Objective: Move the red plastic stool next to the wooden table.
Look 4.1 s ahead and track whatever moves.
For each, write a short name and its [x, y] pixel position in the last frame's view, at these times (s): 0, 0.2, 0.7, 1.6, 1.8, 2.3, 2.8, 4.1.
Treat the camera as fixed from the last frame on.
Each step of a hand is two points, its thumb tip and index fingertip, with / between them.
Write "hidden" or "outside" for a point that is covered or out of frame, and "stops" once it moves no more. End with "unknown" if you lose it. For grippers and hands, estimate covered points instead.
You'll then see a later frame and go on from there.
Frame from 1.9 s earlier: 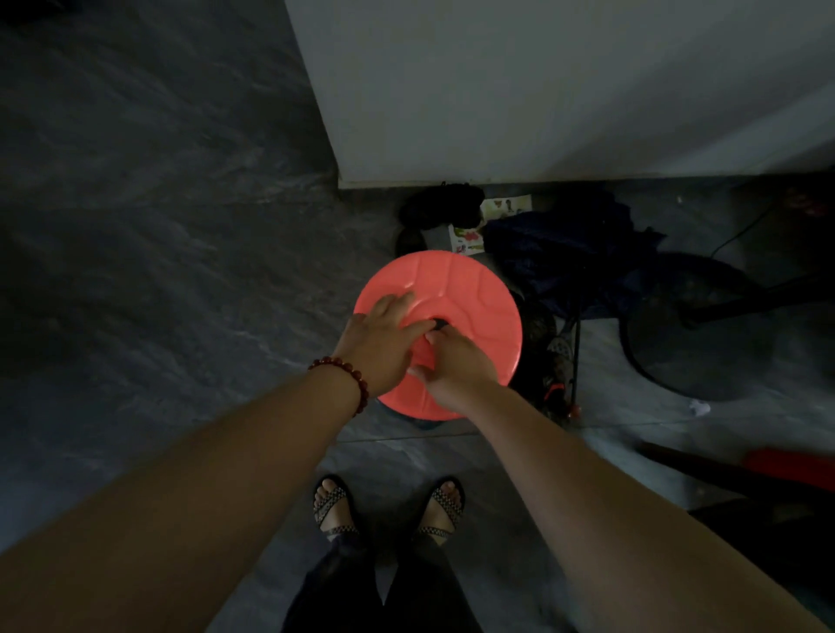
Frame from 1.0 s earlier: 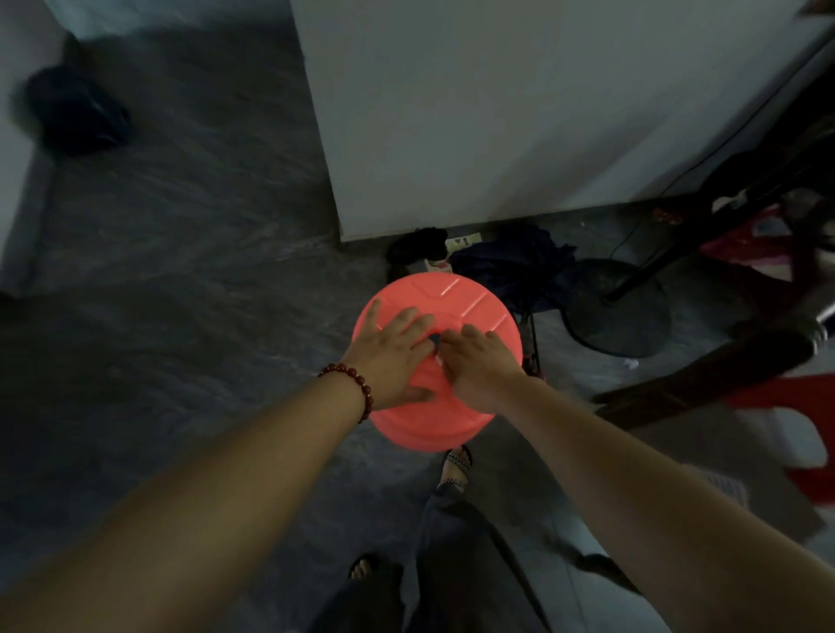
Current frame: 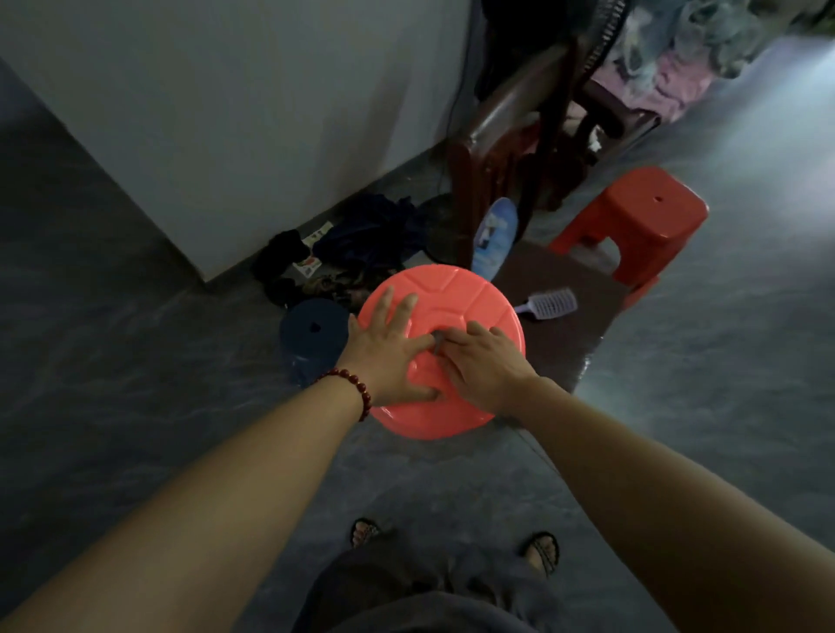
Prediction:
round red plastic stool: [440, 350] [535, 360] [778, 383] outside outside outside outside outside
left hand: [436, 394]/[436, 338] [532, 403]/[528, 345] [776, 413]/[766, 363] outside outside outside outside outside
right hand: [442, 360]/[436, 344] [542, 374]/[533, 368] [795, 394]/[773, 391] outside outside outside outside outside

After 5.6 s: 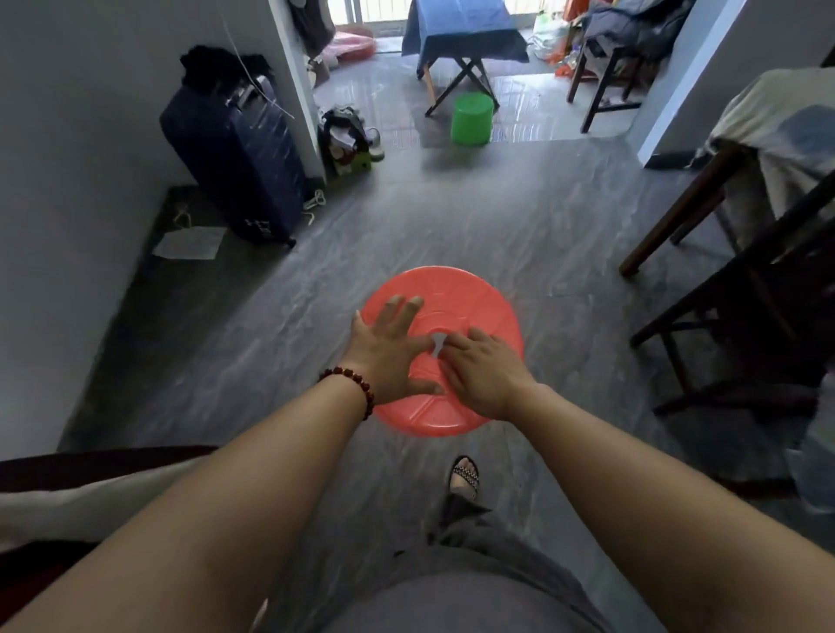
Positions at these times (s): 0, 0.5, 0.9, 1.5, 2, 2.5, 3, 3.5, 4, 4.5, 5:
round red plastic stool: [440, 350] [455, 193] [441, 96] [473, 35] outside outside outside outside outside outside outside
left hand: [438, 386]/[433, 338] [455, 216]/[448, 193] [437, 115]/[435, 98] [468, 46]/[468, 37] outside outside outside outside outside outside outside
right hand: [443, 368]/[448, 368] [455, 195]/[457, 206] [439, 100]/[439, 105] [471, 38]/[469, 42] outside outside outside outside outside outside outside

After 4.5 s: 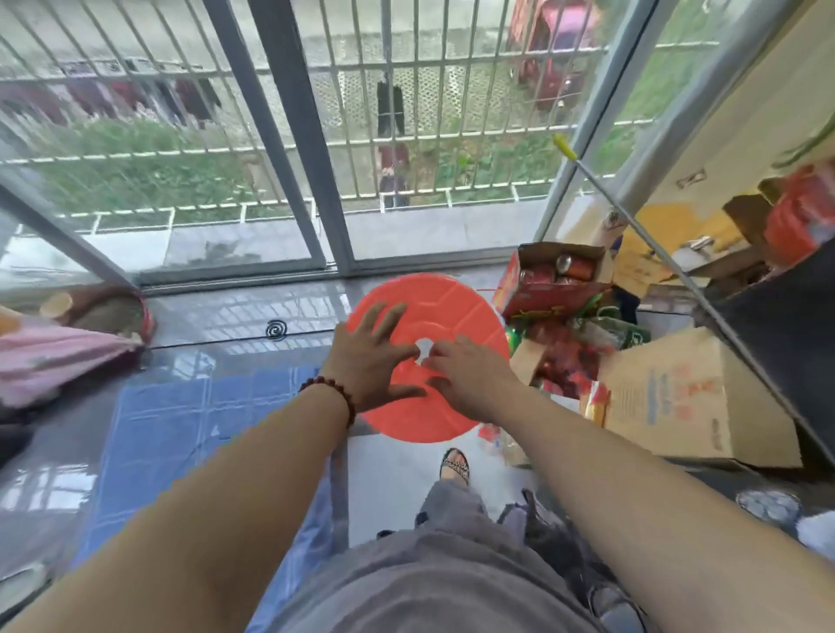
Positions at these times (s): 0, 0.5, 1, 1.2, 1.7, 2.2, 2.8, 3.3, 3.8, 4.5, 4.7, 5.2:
round red plastic stool: [425, 356] [411, 254] [318, 181] [284, 169] [219, 129] [174, 153] [56, 168] [48, 183] [57, 179] [99, 179] [125, 189] [179, 248]
left hand: [420, 391]/[409, 353] [412, 287]/[397, 265] [326, 200]/[311, 190] [292, 196]/[274, 184] [228, 140]/[211, 133] [192, 172]/[172, 170] [74, 180]/[54, 182] [64, 191]/[46, 195] [72, 187]/[55, 192] [116, 180]/[97, 190] [142, 186]/[125, 199] [198, 246]/[180, 255]
right hand: [426, 374]/[420, 357] [415, 267]/[407, 262] [323, 189]/[319, 192] [289, 177]/[288, 182] [226, 135]/[221, 141] [182, 152]/[180, 162] [67, 171]/[65, 180] [57, 184]/[59, 195] [65, 181]/[68, 191] [110, 177]/[108, 190] [139, 187]/[136, 199] [192, 246]/[189, 256]

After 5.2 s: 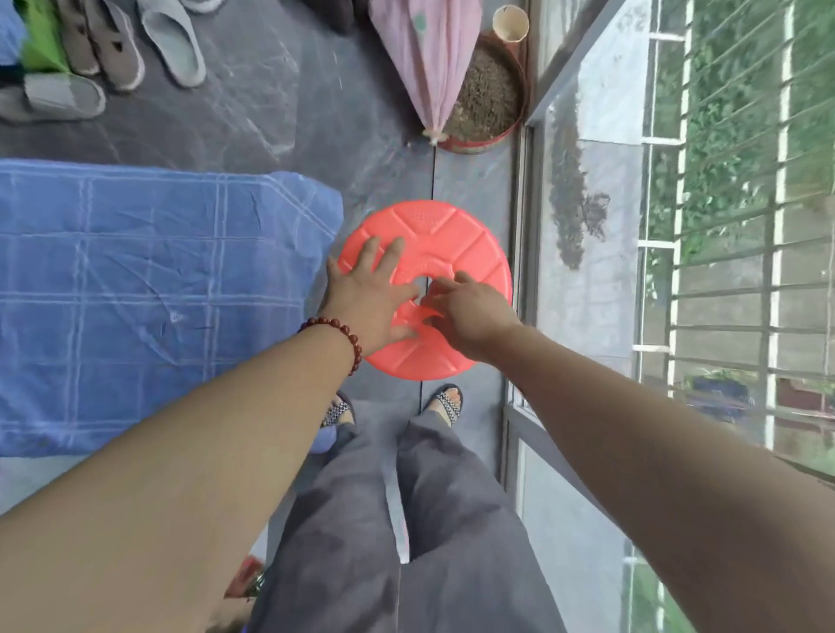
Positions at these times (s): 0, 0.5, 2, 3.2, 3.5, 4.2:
round red plastic stool: [424, 288] [407, 306] [398, 322] [407, 322] stops
left hand: [416, 329]/[415, 286] [397, 328]/[400, 301] [388, 330]/[393, 306] unknown
right hand: [423, 314]/[417, 298] [406, 320]/[401, 310] [413, 335]/[401, 320] [414, 332]/[404, 319] [407, 325]/[407, 315] [368, 340]/[381, 316]

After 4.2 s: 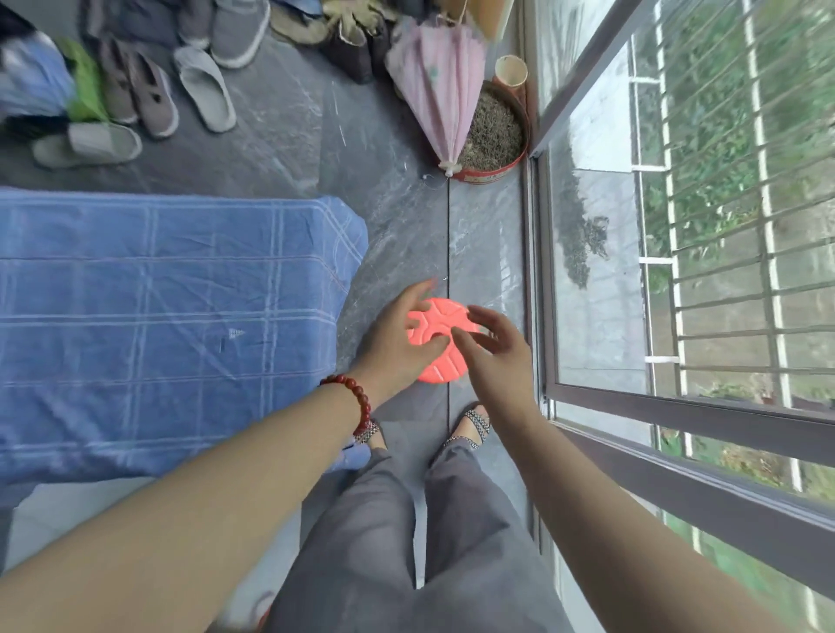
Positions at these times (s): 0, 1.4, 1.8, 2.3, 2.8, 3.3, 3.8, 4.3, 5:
left hand: [446, 336]/[437, 281] outside/[329, 527] outside outside outside outside outside outside outside
right hand: [456, 329]/[467, 307] [425, 623]/[438, 571] outside outside outside outside outside outside outside

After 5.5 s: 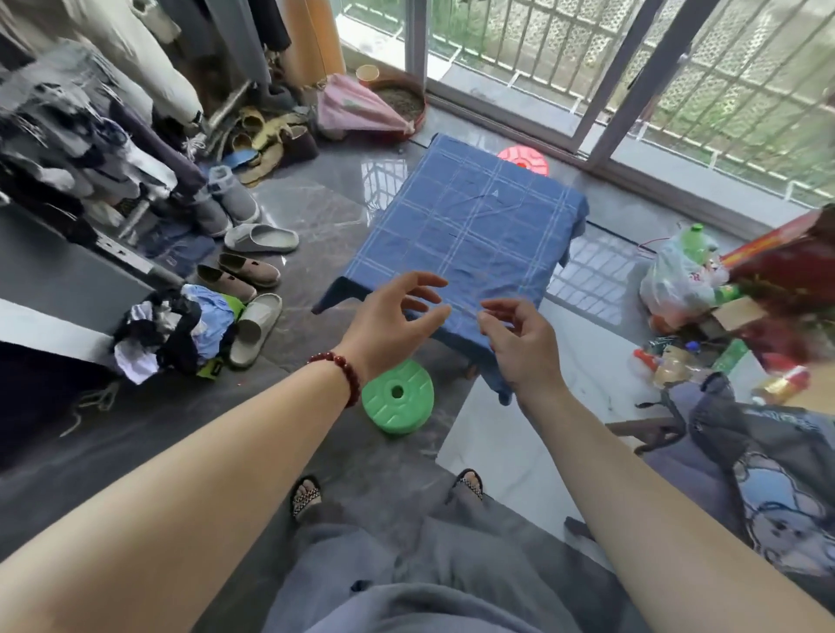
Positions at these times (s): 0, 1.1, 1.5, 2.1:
left hand: [450, 306]/[449, 285] [365, 375]/[374, 368] [389, 397]/[394, 392] [391, 419]/[396, 395]
right hand: [481, 310]/[483, 303] [386, 386]/[385, 385] [393, 394]/[394, 388] [394, 410]/[401, 401]

